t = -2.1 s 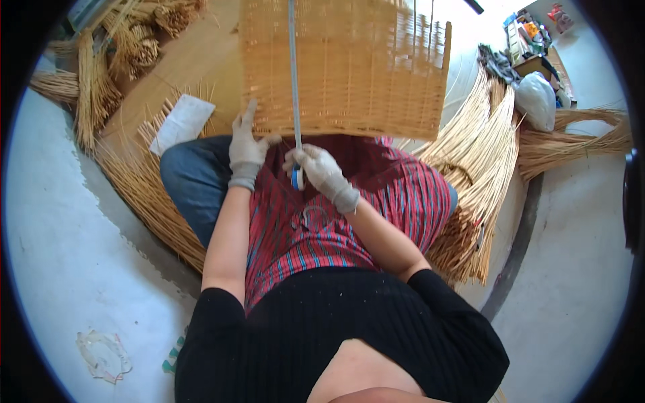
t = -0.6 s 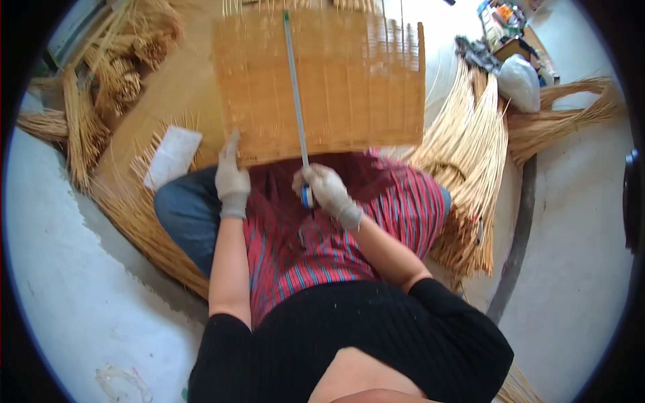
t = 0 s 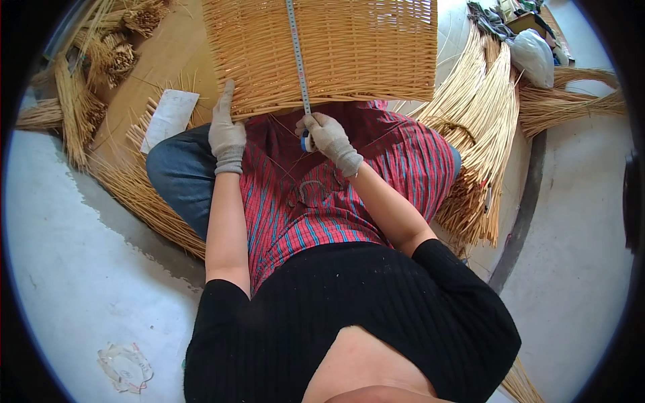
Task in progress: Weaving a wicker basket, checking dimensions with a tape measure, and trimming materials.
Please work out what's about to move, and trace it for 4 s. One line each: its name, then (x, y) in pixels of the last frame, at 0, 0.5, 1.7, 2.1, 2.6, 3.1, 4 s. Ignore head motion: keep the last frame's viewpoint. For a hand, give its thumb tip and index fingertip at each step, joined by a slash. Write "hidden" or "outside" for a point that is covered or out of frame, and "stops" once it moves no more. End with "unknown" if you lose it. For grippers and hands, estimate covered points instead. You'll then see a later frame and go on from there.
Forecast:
wicker basket: (322, 40) (326, 36) (325, 41) (324, 61) (315, 58) (319, 60) (330, 56)
blue tape measure: (306, 142) (308, 150) (342, 131) (344, 154) hidden hidden (364, 155)
left hand: (237, 121)/(229, 82) (238, 125)/(231, 90) (240, 115)/(227, 83) (248, 119)/(229, 83) (245, 111)/(228, 75) (235, 117)/(225, 76) (260, 127)/(243, 101)
right hand: (305, 117)/(298, 126) (307, 125)/(299, 134) (346, 107)/(337, 114) (338, 127)/(329, 133) (335, 143)/(335, 146) (309, 152)/(303, 143) (355, 131)/(354, 126)

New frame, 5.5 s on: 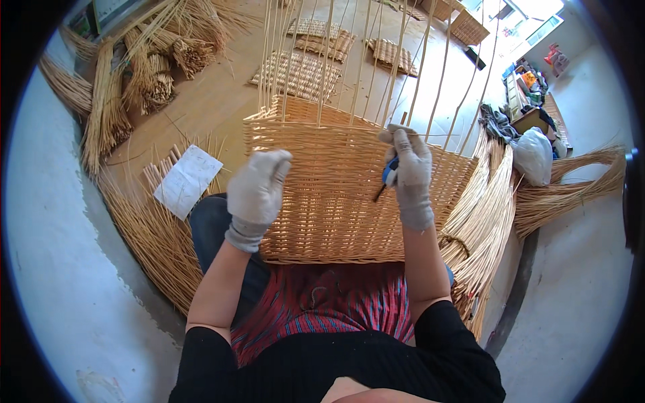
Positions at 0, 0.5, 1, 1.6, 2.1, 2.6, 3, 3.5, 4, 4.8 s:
wicker basket: (353, 186) (359, 190) (362, 191) (362, 191) (362, 191) (357, 170) (353, 152) (352, 151) (360, 186) (363, 157)
blue tape measure: (390, 171) (400, 165) (409, 159) (365, 261) (360, 279) (300, 202) (296, 253) (298, 257) (319, 267) (368, 243)
left hand: (290, 163)/(288, 153) (322, 164)/(323, 117) (382, 155)/(385, 120) (363, 238)/(369, 227) (267, 180)/(263, 166) (265, 160)/(244, 132) (275, 113)/(258, 98) (270, 124)/(256, 111) (250, 124)/(254, 108) (364, 221)/(369, 194)
right hand: (401, 131)/(390, 127) (353, 74)/(360, 51) (411, 133)/(416, 114) (353, 223)/(361, 190) (342, 254)/(335, 253) (299, 166)/(286, 175) (299, 229)/(290, 234) (302, 235)/(295, 244) (333, 251)/(316, 252) (383, 230)/(374, 229)

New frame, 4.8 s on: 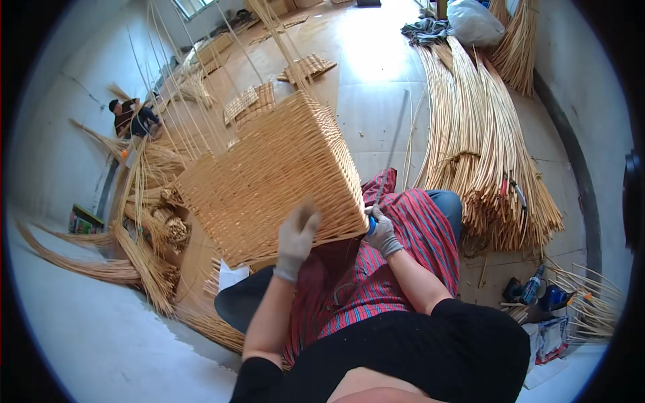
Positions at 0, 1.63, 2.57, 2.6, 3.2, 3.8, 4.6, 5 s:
wicker basket: (274, 181) (276, 172) (279, 176) (277, 176) (274, 173) (274, 175) (309, 222) (304, 222)
blue tape measure: (371, 225) (370, 226) (370, 245) (367, 245) (340, 245) (341, 249) (391, 285) (418, 304)
left hand: (316, 217)/(306, 197) (274, 223)/(276, 222) (285, 238)/(288, 239) (286, 239)/(288, 239) (280, 222)/(283, 224) (285, 226)/(288, 228) (321, 271)/(330, 271) (340, 274)/(345, 273)
right hand: (376, 206)/(365, 211) (366, 200)/(360, 207) (365, 220)/(359, 229) (362, 221)/(356, 229) (334, 222)/(330, 230) (334, 227)/(332, 236) (399, 307)/(396, 299) (361, 288)/(353, 278)

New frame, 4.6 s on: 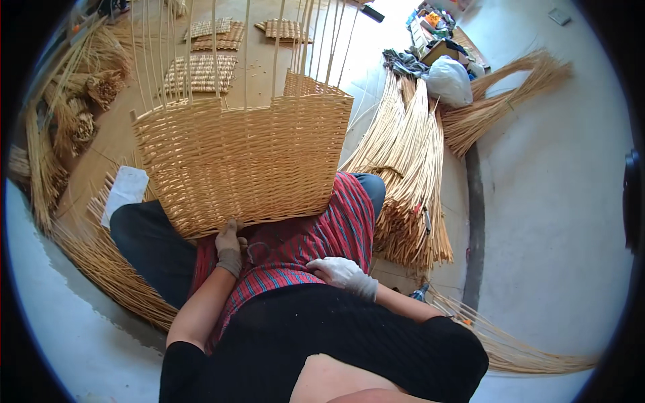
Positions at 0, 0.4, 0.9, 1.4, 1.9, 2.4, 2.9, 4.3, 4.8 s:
blue tape measure: (309, 251) (332, 276) stops
left hand: (230, 219)/(238, 223) (252, 228)/(255, 229) (107, 250)/(110, 242) (212, 292)/(215, 292) (184, 294)/(184, 292) (180, 271)/(174, 268) (189, 287)/(183, 287) (184, 306)/(182, 307) (166, 296)/(169, 299)
right hand: (314, 275)/(309, 267) (288, 243)/(281, 231) (256, 264)/(249, 258) (260, 258)/(255, 254) (266, 256)/(262, 253) (265, 255)/(261, 251) (256, 253)/(252, 250) (255, 257)/(248, 252) (252, 261)/(247, 257)

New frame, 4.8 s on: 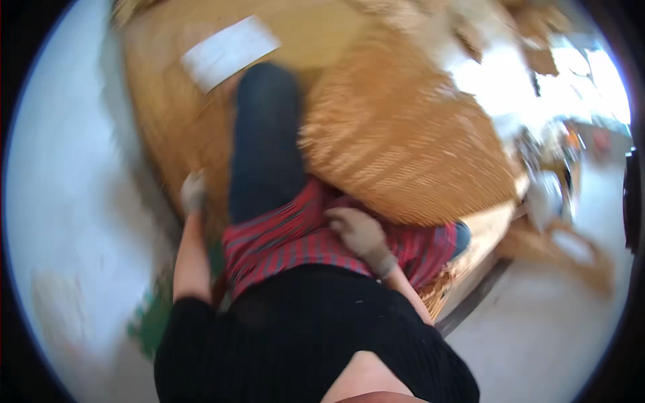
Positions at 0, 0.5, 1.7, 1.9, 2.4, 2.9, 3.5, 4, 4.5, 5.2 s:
long wicker strand: (195, 161) (360, 114) (462, 91) (478, 126) (524, 139) (482, 124) (485, 128) (493, 108) (507, 135) (513, 158)
left hand: (202, 170)/(202, 173) (387, 186)/(385, 179) (480, 125)/(472, 121) (488, 113)/(486, 105) (497, 129)/(487, 121) (500, 127)/(493, 120) (493, 138)/(490, 129) (487, 124)/(488, 120) (499, 131)/(499, 118) (510, 130)/(500, 130)
right hand: (334, 224)/(330, 215) (382, 209)/(368, 196) (481, 142)/(490, 117) (483, 141)/(489, 120) (483, 142)/(515, 123) (484, 148)/(511, 130) (490, 149)/(498, 131) (491, 145)/(495, 128) (485, 141)/(492, 131) (526, 168)/(524, 166)

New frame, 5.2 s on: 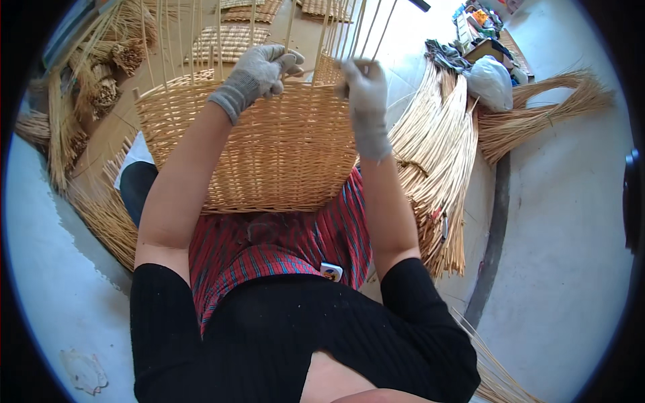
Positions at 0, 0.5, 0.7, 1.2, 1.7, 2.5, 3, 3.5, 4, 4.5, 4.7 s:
wicker basket: (262, 143) (262, 143) (262, 143) (267, 136) (269, 139) (263, 144) (262, 144) (261, 142) (261, 137) (259, 127) (260, 101)
blue tape measure: (331, 272) (331, 272) (331, 272) (331, 272) (331, 272) hidden hidden (338, 208) (313, 201) (321, 154) (317, 157)
long wicker strand: (328, 66) (373, 103) (382, 102) (374, 91) (326, 84) hidden hidden hidden hidden hidden hidden
left hand: (296, 52)/(299, 60) (277, 162)/(295, 145) (286, 131)/(297, 115) (322, 78)/(300, 87) (319, 81)/(303, 90) (321, 97)/(312, 69) (319, 76)/(319, 68) (317, 112)/(332, 85) (294, 191)/(289, 197) (251, 178)/(252, 136) (253, 142)/(256, 99)
right hand: (345, 60)/(346, 61) (357, 93)/(350, 92) (363, 93)/(357, 91) (366, 85)/(373, 83) (319, 109)/(315, 98) (334, 288)/(323, 272) (332, 285)/(318, 272) (344, 216)/(337, 197) (305, 204)/(308, 181) (326, 128)/(312, 147) (319, 133)/(310, 149)

